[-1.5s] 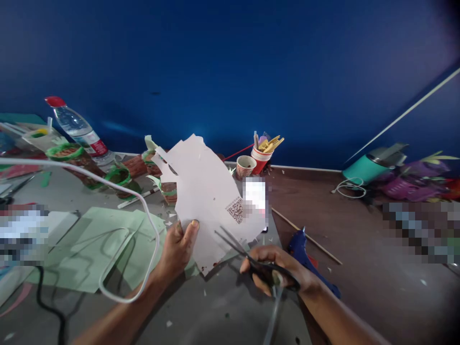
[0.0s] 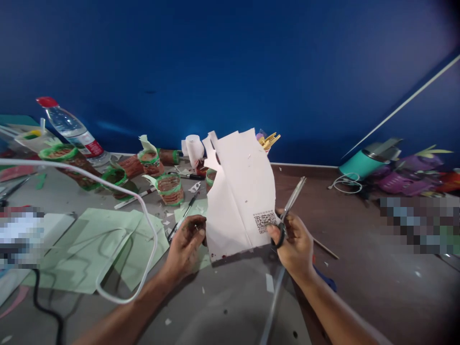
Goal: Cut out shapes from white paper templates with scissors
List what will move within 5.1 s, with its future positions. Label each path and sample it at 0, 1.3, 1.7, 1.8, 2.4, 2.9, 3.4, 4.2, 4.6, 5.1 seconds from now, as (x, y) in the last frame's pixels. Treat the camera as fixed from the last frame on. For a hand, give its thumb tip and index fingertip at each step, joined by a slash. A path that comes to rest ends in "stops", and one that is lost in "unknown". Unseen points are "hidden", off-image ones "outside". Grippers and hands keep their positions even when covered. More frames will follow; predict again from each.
black-handled scissors: (285, 215) (298, 212) (282, 207) (280, 211) (291, 213) (291, 214) (274, 217) (278, 237) (276, 226) (260, 251)
large white paper template sheet: (240, 196) (222, 173) (260, 246) (260, 251) (258, 243) (257, 244) (235, 238) (238, 221) (238, 218) (235, 199)
left hand: (205, 228)/(204, 222) (204, 231)/(206, 220) (191, 231)/(208, 226) (191, 232)/(207, 227) (183, 222)/(175, 202) (205, 236)/(218, 231) (214, 245)/(221, 249) (220, 247)/(229, 245) (217, 236)/(217, 245) (211, 238)/(212, 233)
right hand: (269, 227)/(275, 211) (279, 221)/(285, 206) (301, 213)/(260, 209) (296, 217)/(261, 213) (287, 229)/(268, 211) (288, 232)/(271, 208) (266, 238)/(259, 213) (261, 243)/(263, 221) (260, 238)/(264, 217) (285, 289)/(251, 255)

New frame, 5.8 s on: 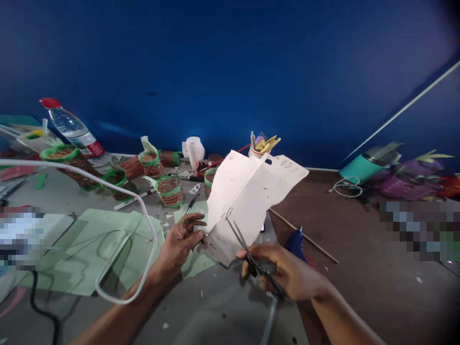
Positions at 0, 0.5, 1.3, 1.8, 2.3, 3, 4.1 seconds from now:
black-handled scissors: (249, 255) (241, 263) (239, 259) (235, 258) (236, 258) (248, 254) (230, 254)
large white paper template sheet: (244, 199) (244, 204) (243, 211) (237, 214) (235, 214) (230, 228) (230, 228)
small white paper cutout: hidden hidden hidden hidden hidden (199, 227) (213, 238)
left hand: (205, 232)/(201, 218) (206, 232)/(201, 219) (211, 238)/(205, 221) (212, 239)/(207, 222) (211, 238)/(206, 222) (199, 226)/(197, 216) (208, 233)/(207, 236)
right hand: (254, 287)/(236, 258) (250, 286)/(239, 279) (244, 279)/(235, 271) (238, 273)/(228, 267) (237, 271)/(229, 265) (282, 277)/(240, 266) (229, 274)/(228, 266)

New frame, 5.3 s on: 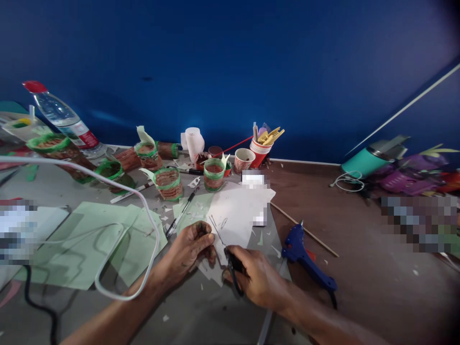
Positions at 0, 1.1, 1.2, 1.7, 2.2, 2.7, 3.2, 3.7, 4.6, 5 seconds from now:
black-handled scissors: (226, 249) (242, 241) (240, 241) (232, 252) (234, 245) (230, 248) (227, 250) (226, 250) (225, 252) (232, 246)
small white paper cutout: (217, 241) (216, 231) (216, 231) (206, 222) (202, 217) (206, 221) (205, 224) (206, 225) stops
left hand: (217, 235)/(213, 238) (209, 228)/(203, 228) (208, 227)/(203, 228) (202, 220)/(196, 221) (202, 222)/(197, 222) (205, 223)/(201, 226) stops
right hand: (228, 273)/(226, 263) (236, 256)/(232, 245) (235, 257)/(232, 246) (233, 274)/(229, 265) (232, 265)/(230, 258) (231, 271)/(230, 260) (231, 278)/(227, 257) (229, 277)/(227, 258) (228, 272)/(225, 259) (229, 263)/(228, 256)

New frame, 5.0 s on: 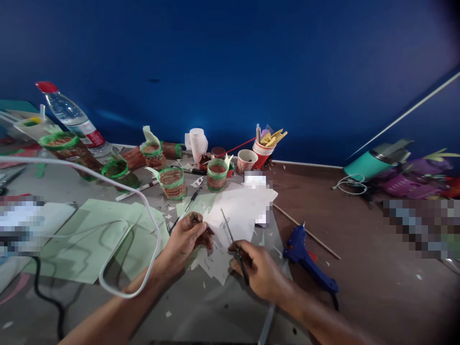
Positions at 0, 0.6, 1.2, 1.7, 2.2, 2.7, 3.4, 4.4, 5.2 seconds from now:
black-handled scissors: (234, 244) (239, 242) (236, 244) (233, 247) (232, 247) (240, 241) (232, 248) (226, 250) (226, 252)
small white paper cutout: (211, 225) (210, 223) (207, 219) (213, 222) (219, 232) (213, 224) (208, 215) (213, 224) (213, 225)
left hand: (210, 222)/(202, 226) (206, 221)/(207, 212) (207, 221)/(200, 217) (212, 226)/(210, 230) (220, 235)/(223, 242) (217, 228)/(211, 227) (213, 223)/(210, 229) (220, 233)/(214, 239) (221, 233)/(213, 241)
right hand: (231, 261)/(230, 255) (238, 257)/(234, 253) (234, 259)/(231, 256) (231, 267)/(229, 260) (229, 269)/(230, 265) (239, 260)/(232, 253) (231, 271)/(231, 266) (229, 276)/(224, 265) (226, 275)/(228, 273)

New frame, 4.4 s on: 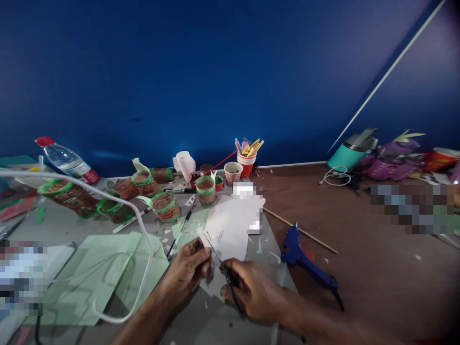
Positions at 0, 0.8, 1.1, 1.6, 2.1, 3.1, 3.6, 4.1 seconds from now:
black-handled scissors: (222, 265) (222, 267) (222, 266) (222, 266) (231, 258) (237, 247) (240, 243) (238, 248)
small white paper cutout: (205, 241) (205, 242) (206, 242) (205, 241) (192, 232) (215, 246) (223, 254) (222, 258)
left hand: (212, 248)/(208, 256) (213, 249)/(207, 258) (214, 249)/(205, 259) (215, 249)/(205, 260) (201, 240)/(197, 246) (204, 244)/(208, 242) (212, 258)/(216, 249) (214, 260)/(216, 248)
right hand: (227, 292)/(222, 281) (224, 291)/(226, 289) (224, 290)/(226, 288) (224, 288)/(228, 290) (228, 273)/(227, 269) (235, 262)/(231, 256) (230, 261)/(232, 244) (229, 267)/(231, 252)

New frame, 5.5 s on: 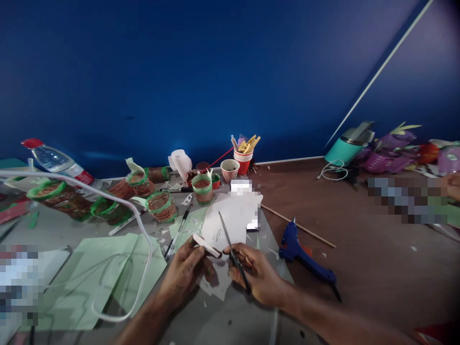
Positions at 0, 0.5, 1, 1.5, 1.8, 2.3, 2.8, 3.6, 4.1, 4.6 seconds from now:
black-handled scissors: (231, 248) (227, 251) (225, 254) (222, 261) (221, 261) (222, 262) (221, 264) (219, 267) (218, 263) (220, 259)
small white paper cutout: (206, 245) (201, 243) (198, 240) (199, 240) (200, 240) (201, 241) (198, 240) (200, 236) (199, 244) (209, 247)
left hand: (207, 246)/(210, 251) (205, 246)/(207, 250) (202, 244)/(204, 247) (205, 244)/(203, 249) (206, 245)/(204, 250) (205, 245)/(204, 252) (205, 246)/(204, 252) (204, 243)/(198, 244) (201, 240)/(199, 246) (211, 248)/(210, 256)
right hand: (223, 273)/(223, 257) (221, 279)/(222, 265) (222, 282)/(221, 268) (226, 287)/(223, 281) (226, 289)/(224, 283) (226, 286)/(227, 284) (225, 288)/(224, 285) (221, 293)/(221, 287) (215, 285)/(219, 282) (219, 284)/(220, 282)

